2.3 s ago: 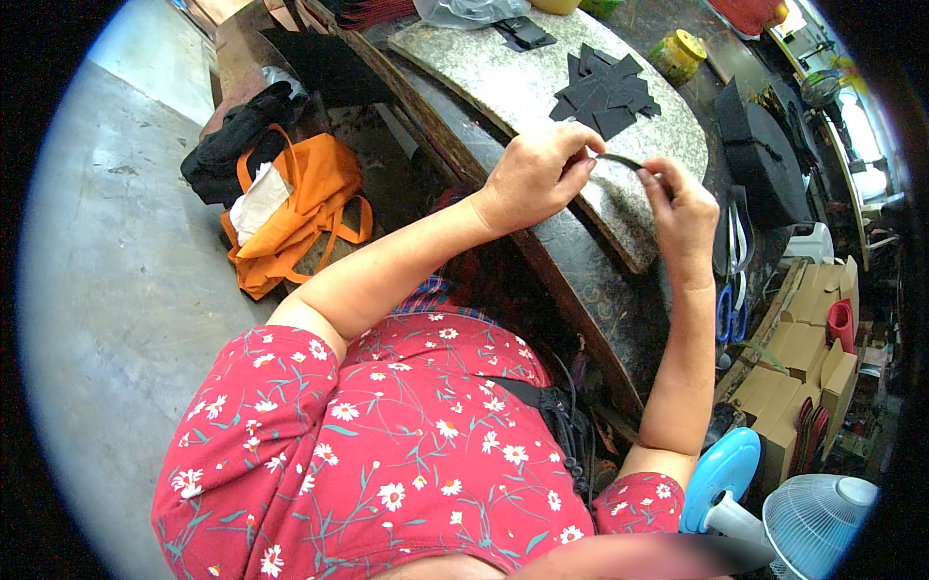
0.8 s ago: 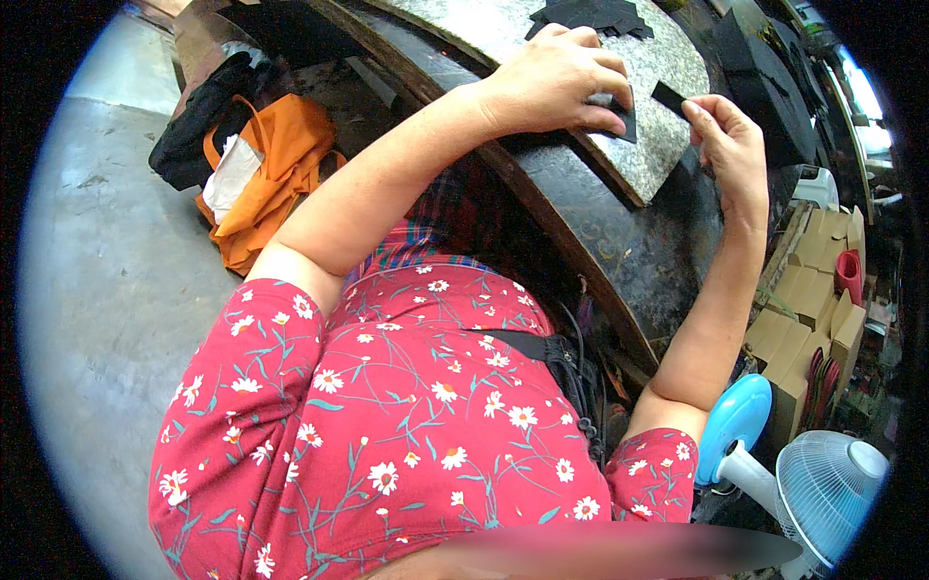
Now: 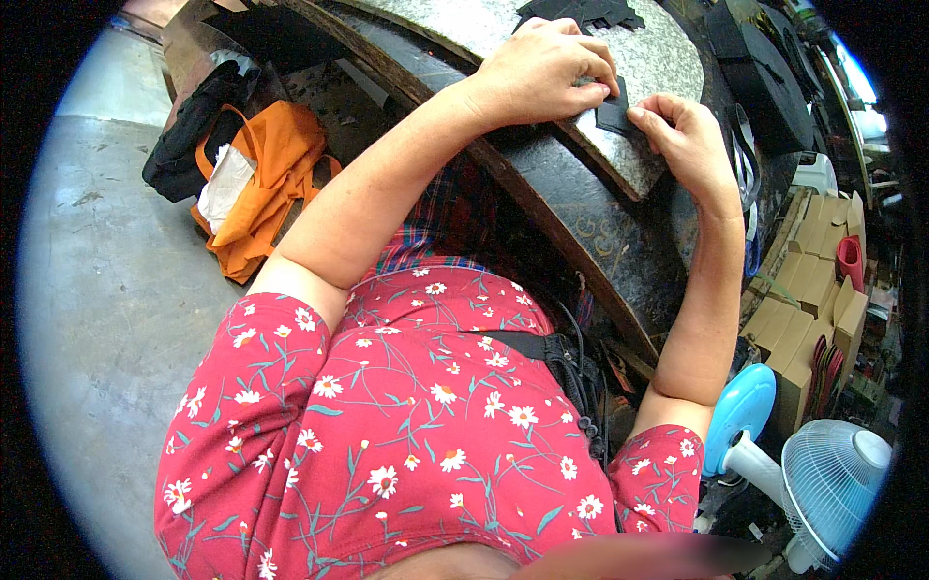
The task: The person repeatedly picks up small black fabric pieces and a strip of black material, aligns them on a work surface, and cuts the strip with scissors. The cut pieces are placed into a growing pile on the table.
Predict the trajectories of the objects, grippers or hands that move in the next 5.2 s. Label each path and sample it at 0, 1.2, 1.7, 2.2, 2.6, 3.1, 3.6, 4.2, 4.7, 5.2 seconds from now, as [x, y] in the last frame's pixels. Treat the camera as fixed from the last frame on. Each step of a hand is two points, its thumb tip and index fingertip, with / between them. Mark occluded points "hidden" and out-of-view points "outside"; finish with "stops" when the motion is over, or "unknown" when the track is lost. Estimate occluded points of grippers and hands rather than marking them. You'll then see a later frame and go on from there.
blue-handled scissors: [752, 217] [752, 217] [752, 217] [735, 213] [735, 218] [803, 303] [664, 262] [654, 238] [663, 235] [669, 245]
long black strip: [624, 117] [620, 122] [620, 122] [690, 146] [702, 152] [688, 166] [672, 165] [680, 167] [693, 176] [691, 184]
small black fabric piece: [614, 106] [616, 103] [615, 103] [615, 94] [618, 104] [610, 114] [582, 93] [593, 106] [552, 22] outside
left hand: [601, 94]/[606, 87] [603, 116]/[604, 88] [603, 114]/[605, 87] [596, 120]/[613, 115] [592, 156]/[616, 128] [595, 159]/[598, 136] [592, 151]/[584, 133] [601, 157]/[597, 140] outside [639, 157]/[688, 124]
right hand: [627, 110]/[633, 113] [624, 118]/[637, 118] [623, 122]/[644, 117] [739, 228]/[748, 229] [726, 263]/[746, 249] [801, 318]/[795, 303] [674, 284]/[653, 291] [652, 256]/[652, 272] [656, 259]/[659, 271] [658, 273]/[665, 271]

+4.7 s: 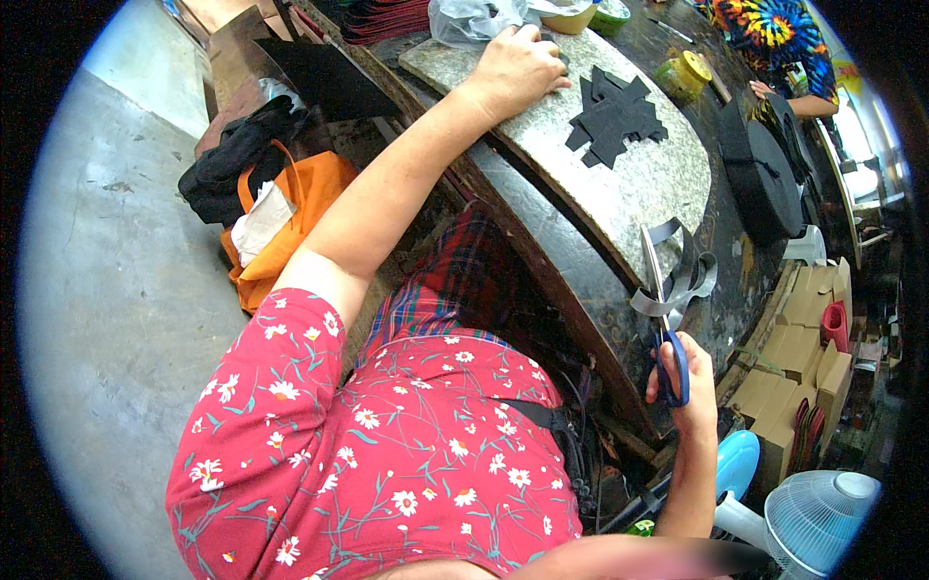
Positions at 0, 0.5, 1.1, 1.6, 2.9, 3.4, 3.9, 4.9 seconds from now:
blue-handled scissors: [663, 322] [669, 331] [707, 357] [731, 325] stops
long black strip: [694, 268] [692, 275] [683, 292] [700, 284] [668, 218] [677, 202] [684, 216] [697, 200]
small black fabric piece: [589, 129] [556, 55] hidden hidden hidden hidden hidden hidden
left hand: [561, 83]/[547, 71] [648, 254]/[693, 226] [655, 256]/[666, 232] [649, 243]/[655, 227] [649, 231]/[651, 222] [612, 142]/[601, 125] [615, 138]/[629, 124] [649, 178]/[671, 155]
right hand: [656, 343]/[658, 353] [657, 356]/[663, 354] [703, 387]/[695, 377] [724, 332]/[738, 329] [679, 214]/[681, 202] [688, 212]/[691, 205] [689, 224]/[694, 211] [708, 207]/[709, 206]

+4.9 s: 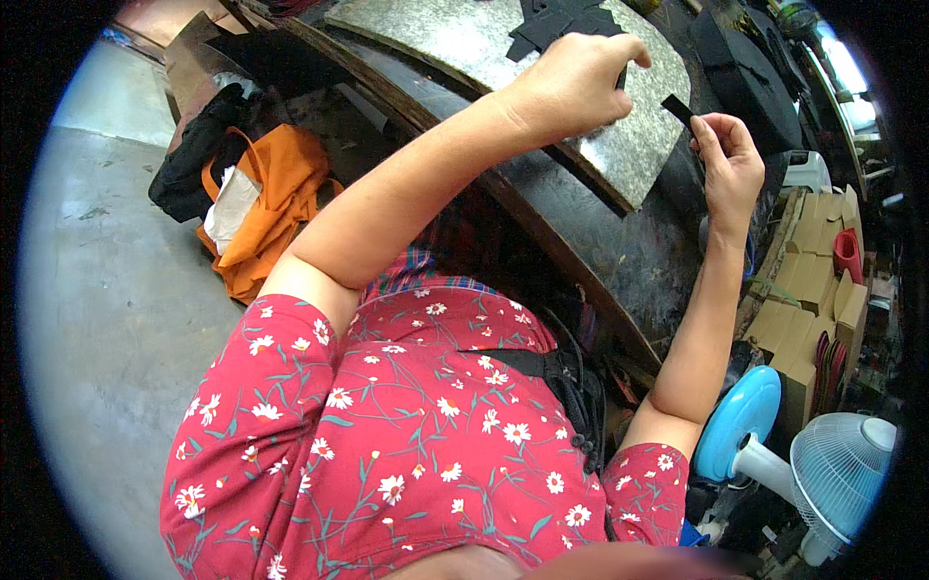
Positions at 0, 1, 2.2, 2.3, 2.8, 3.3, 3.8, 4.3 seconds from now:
blue-handled scissors: [749, 258] [749, 258] [749, 258] [749, 258] [749, 258] [749, 258] [738, 245] [737, 240]
long black strip: [681, 112] [627, 141] [628, 143] [628, 143] [648, 144] [707, 186] [709, 188] [683, 168]
small black fabric piece: [621, 75] [614, 138] [620, 136] [621, 136] [616, 130] stops
left hand: [621, 89]/[641, 62] [604, 124]/[613, 118] [614, 139]/[612, 119] [614, 139]/[611, 118] [617, 138]/[613, 118] [607, 137]/[629, 130] [614, 139]/[618, 129] [620, 137]/[616, 126]
right hand: [694, 118]/[696, 118] [632, 132]/[634, 135] [633, 134]/[635, 133] [630, 133]/[633, 130] [624, 145]/[648, 110] [759, 151]/[758, 136] [733, 275]/[747, 257] [749, 264]/[728, 270]

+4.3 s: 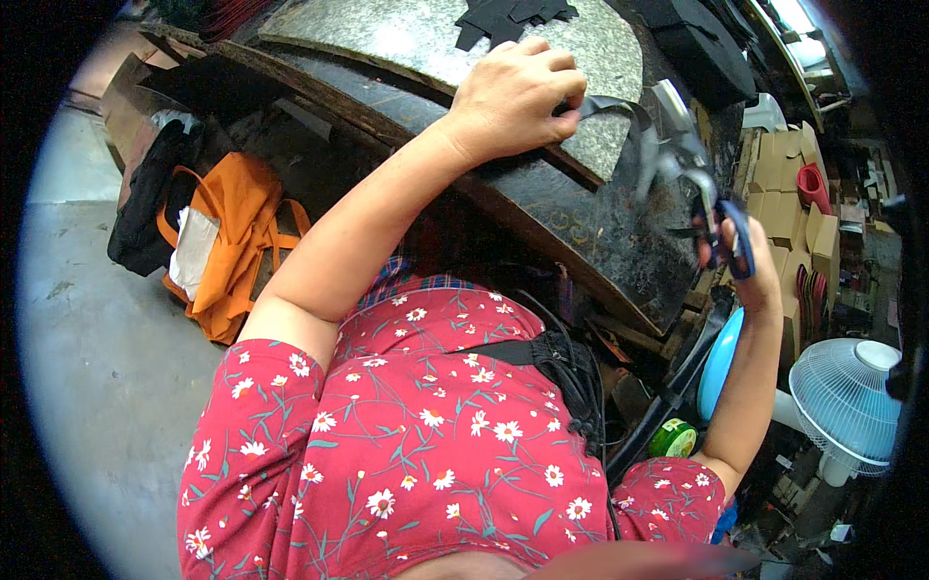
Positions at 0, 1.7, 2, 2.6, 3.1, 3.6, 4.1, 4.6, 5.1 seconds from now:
blue-handled scissors: [707, 196] [681, 158] [681, 158] [681, 158] [681, 158] hidden hidden hidden hidden
long black strip: [642, 130] [635, 135] [635, 135] [639, 82] [639, 83] [599, 108] [640, 73] [640, 74] [636, 80]
small black fabric piece: [563, 107] [565, 106] [569, 107] [485, 21] outside outside outside outside hidden
left hand: [572, 108]/[566, 98] [576, 124]/[563, 96] [573, 125]/[565, 98] outside [589, 54]/[579, 44] [584, 98]/[585, 85] [549, 69]/[550, 35] [533, 60]/[535, 41] [543, 106]/[554, 100]
right hand: [721, 216]/[700, 224] [707, 168]/[710, 159] [661, 90]/[671, 99] [642, 86]/[658, 89] [641, 86]/[655, 80] [609, 108]/[602, 106] [649, 86]/[647, 77] [649, 84]/[646, 76] [646, 86]/[640, 84]

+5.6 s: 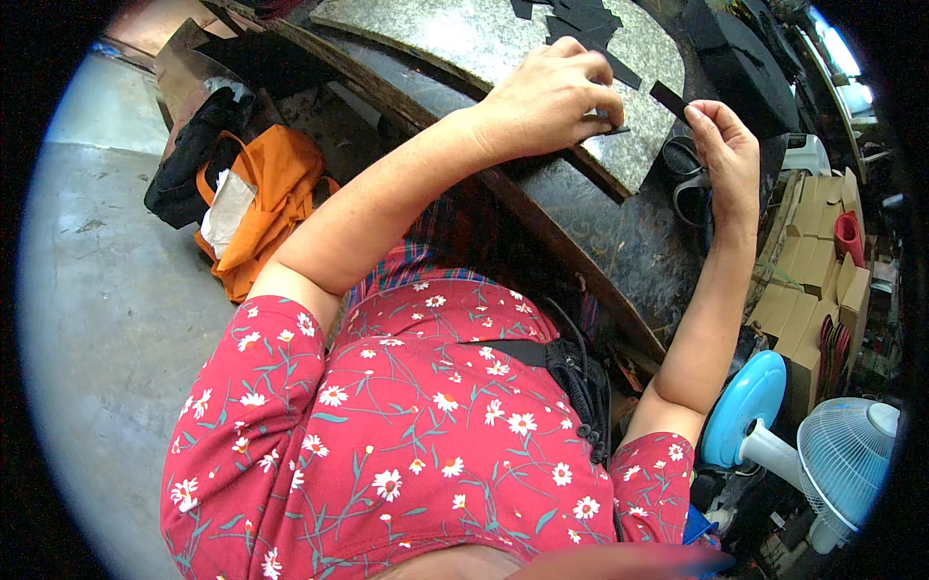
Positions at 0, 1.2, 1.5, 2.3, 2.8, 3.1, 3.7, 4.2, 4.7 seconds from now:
blue-handled scissors: hidden hidden hidden hidden hidden hidden [710, 190] [713, 200] [743, 235]
long black strip: [674, 103] [621, 125] [621, 126] [623, 125] [621, 126] [621, 130] [677, 171] [673, 180] [674, 186]
small black fabric piece: [607, 119] [601, 120] [603, 116] [608, 121] [607, 117] [608, 124] [582, 123] [589, 130] [577, 115]
left hand: [604, 119]/[613, 107] [606, 117]/[604, 101] [605, 122]/[603, 106] [609, 119]/[603, 102] [609, 127]/[604, 105] [609, 132]/[613, 117] [591, 131]/[597, 122] [579, 143]/[582, 125] [561, 139]/[574, 129]
right hand: [687, 106]/[681, 105] [627, 118]/[633, 118] [628, 119]/[633, 119] [629, 117]/[634, 116] [627, 119]/[633, 117] [627, 123]/[636, 112] [729, 196]/[739, 191] [728, 230]/[733, 226] [756, 256]/[764, 251]

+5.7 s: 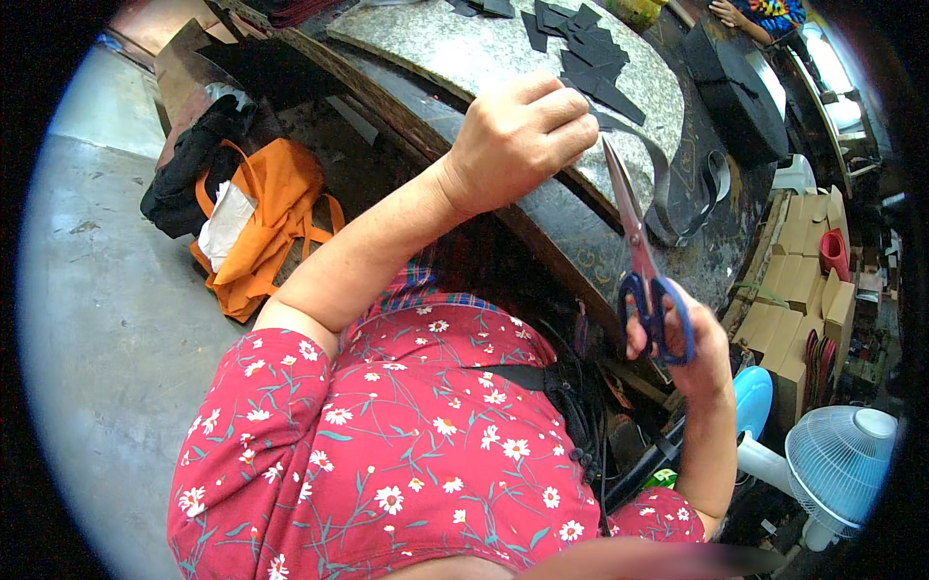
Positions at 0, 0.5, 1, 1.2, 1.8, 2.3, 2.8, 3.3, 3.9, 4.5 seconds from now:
blue-handled scissors: [640, 254] [648, 250] [640, 240] [635, 249] [746, 243] [747, 235] [749, 255] stops
long black strip: [662, 196] [665, 206] [682, 208] [682, 208] [682, 208] [682, 208] [676, 206] [682, 141] [645, 180] [629, 160]
small black fabric piece: [588, 104] [592, 114] [586, 109] [574, 68] [532, 26] [506, 3] [506, 3] hidden hidden hidden
small black fabric piece: [621, 104] [621, 104] [621, 104] [621, 104] [621, 104] [621, 104] [625, 111] [600, 149] [593, 154] hidden
left hand: [578, 141]/[584, 129] [581, 171]/[595, 158] [580, 171]/[587, 160] [553, 99]/[561, 88] [541, 32]/[542, 12] [653, 164]/[672, 153] [602, 111]/[609, 90] [603, 99]/[623, 75] [587, 158]/[600, 135] [594, 143]/[632, 117]
right hand: [675, 303]/[636, 294] [684, 306]/[626, 289] [684, 290]/[626, 301] [676, 294]/[636, 295] [740, 256]/[740, 263] [735, 245]/[746, 256] [686, 158]/[696, 157] [684, 160]/[695, 156] [658, 155]/[650, 160] [641, 164]/[644, 149]

